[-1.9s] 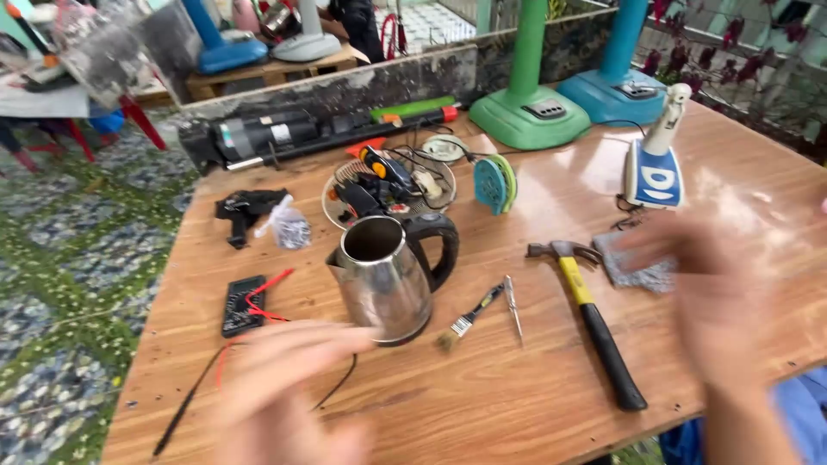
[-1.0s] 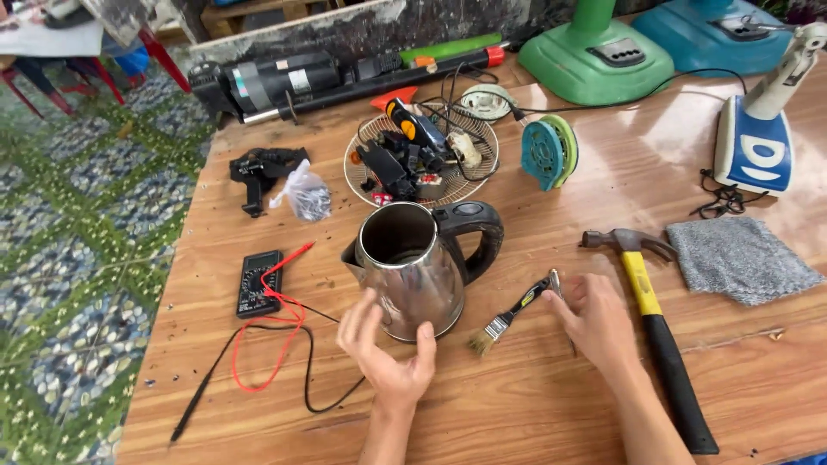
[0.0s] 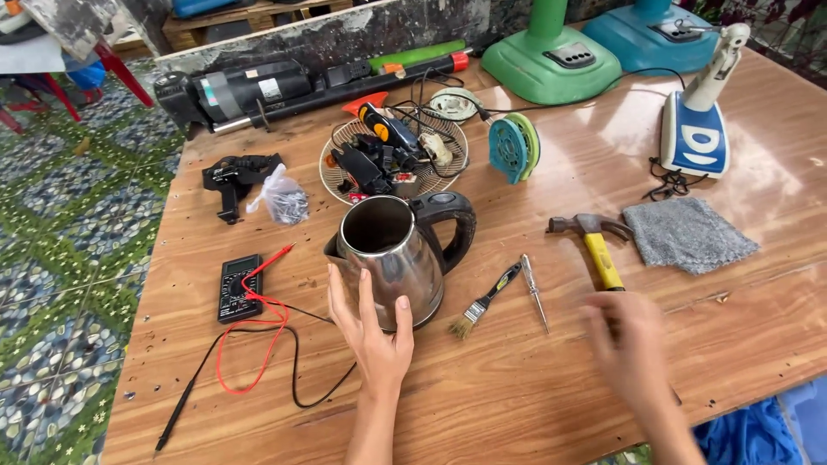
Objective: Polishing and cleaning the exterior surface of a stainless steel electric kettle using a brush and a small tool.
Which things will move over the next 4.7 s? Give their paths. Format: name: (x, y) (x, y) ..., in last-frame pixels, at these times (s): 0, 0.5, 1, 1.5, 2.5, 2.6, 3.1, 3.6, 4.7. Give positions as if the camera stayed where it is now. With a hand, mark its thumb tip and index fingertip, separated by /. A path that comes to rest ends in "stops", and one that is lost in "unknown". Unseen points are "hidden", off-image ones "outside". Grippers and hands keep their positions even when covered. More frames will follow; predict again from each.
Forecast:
small paintbrush with black handle: (486, 300) (480, 304) (498, 261) (485, 240) (427, 291) (436, 267) (449, 246) (434, 266) (419, 282)
left hand: (399, 298)/(368, 273) (384, 295)/(366, 262) (341, 282)/(310, 245) (354, 220)/(365, 201) (360, 216)/(361, 191) stops
right hand: (587, 311)/(588, 304) (492, 302)/(486, 288) (515, 271)/(513, 262) (519, 219)/(516, 204) (427, 300)/(424, 292) (462, 287)/(447, 273) (478, 261)/(475, 250) (466, 295)/(454, 285) (426, 305)/(420, 296)

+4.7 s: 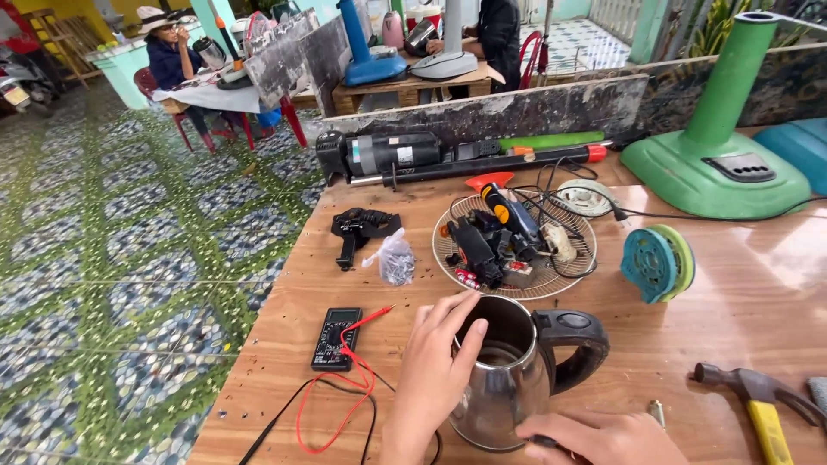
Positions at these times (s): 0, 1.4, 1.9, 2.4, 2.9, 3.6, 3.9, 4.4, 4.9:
small paintbrush with black handle: (543, 440) (518, 455) (583, 427) (604, 462) (557, 458) (506, 452) (519, 445) (523, 444) (475, 428)
left hand: (481, 322)/(479, 293) (480, 321)/(476, 292) (459, 339)/(426, 280) (511, 359)/(487, 313) (506, 356)/(482, 318) (510, 362)/(483, 321) (509, 364)/(483, 321) (506, 358)/(482, 323) (505, 359)/(481, 322)
right hand: (532, 448)/(526, 433) (528, 449)/outside (619, 413)/(597, 424) unknown

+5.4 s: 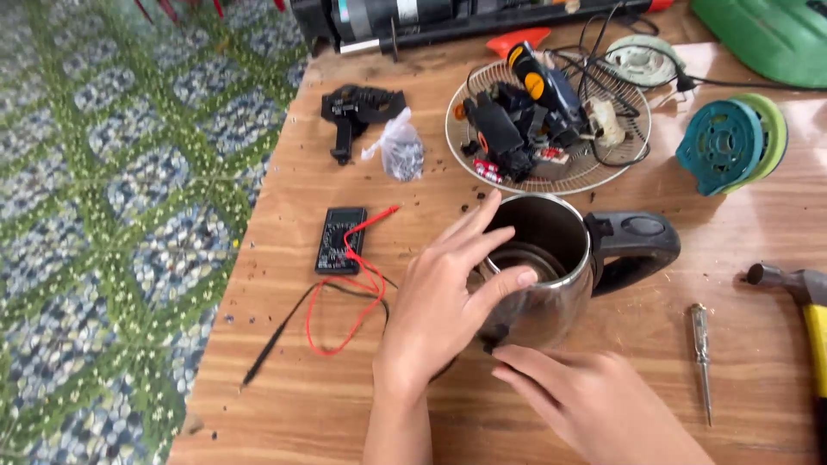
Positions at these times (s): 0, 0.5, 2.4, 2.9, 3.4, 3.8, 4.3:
small paintbrush with black handle: (494, 341) (541, 357) (649, 381) (630, 366) (666, 322) (649, 335) (626, 416)
right hand: (510, 379)/(507, 352) (550, 375)/(542, 353) (659, 402)/(660, 387) (642, 378)/(675, 384) (728, 348)/(734, 331) (666, 363)/(663, 339) (644, 400)/(636, 372)

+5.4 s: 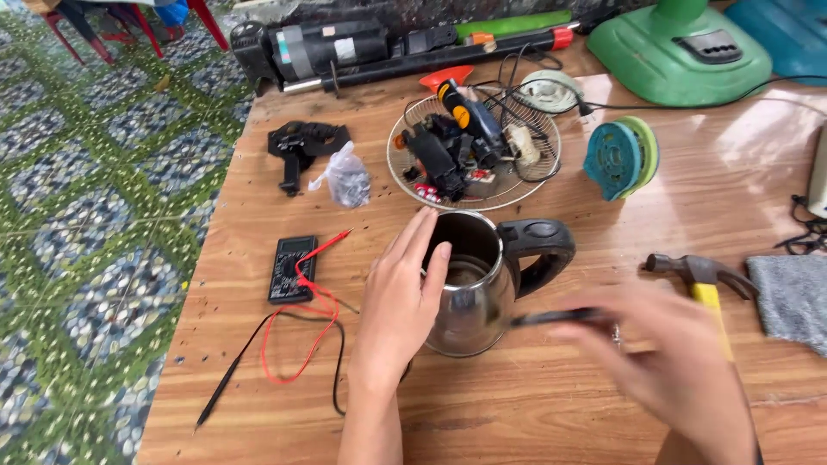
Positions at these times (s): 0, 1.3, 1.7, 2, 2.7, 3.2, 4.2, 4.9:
small paintbrush with black handle: (543, 318) (520, 363) (529, 392) (507, 338) (554, 327) (583, 309) (592, 315) (593, 302)
right hand: (547, 335)/(556, 313) (534, 358)/(540, 345) (545, 390)/(552, 372) (542, 350)/(539, 331) (590, 334)/(592, 306) (633, 322)/(625, 302) (647, 341)/(637, 326) (649, 346)/(624, 323)

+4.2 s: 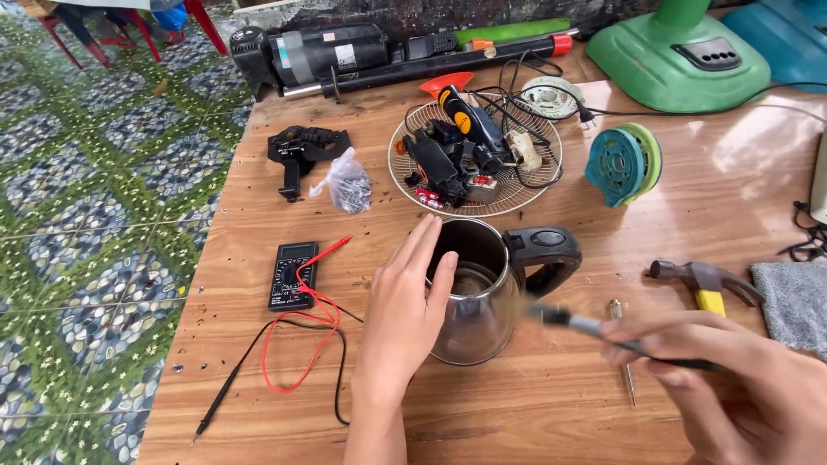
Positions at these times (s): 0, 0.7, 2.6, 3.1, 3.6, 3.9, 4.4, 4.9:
small paintbrush with black handle: (602, 331) (602, 315) (618, 299) (596, 297) (592, 332) (620, 340) (579, 338) (568, 351)
left hand: (450, 257)/(439, 219) (451, 259)/(440, 221) (405, 282)/(427, 266) unknown
right hand: (660, 359)/(649, 342) (660, 362)/(634, 338) (664, 342)/(662, 317) (640, 340)/(638, 315) (639, 380)/(643, 369) (680, 407)/(681, 397) (625, 393)/(623, 391) (597, 391)/(590, 381)

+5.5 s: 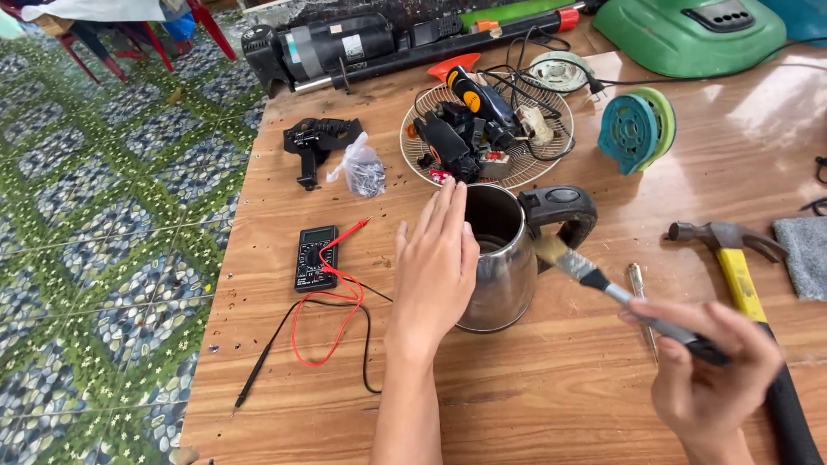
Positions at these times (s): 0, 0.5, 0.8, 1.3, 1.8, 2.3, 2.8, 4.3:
small paintbrush with black handle: (620, 296) (629, 294) (618, 298) (633, 298) (642, 283) (603, 290) (591, 312) (572, 297)
right hand: (665, 343)/(700, 315) (689, 334)/(715, 339) (675, 327)/(687, 326) (699, 323)/(711, 316) (691, 326)/(697, 322) (662, 327)/(668, 322) (620, 314)/(620, 315) (591, 309)/(587, 300)

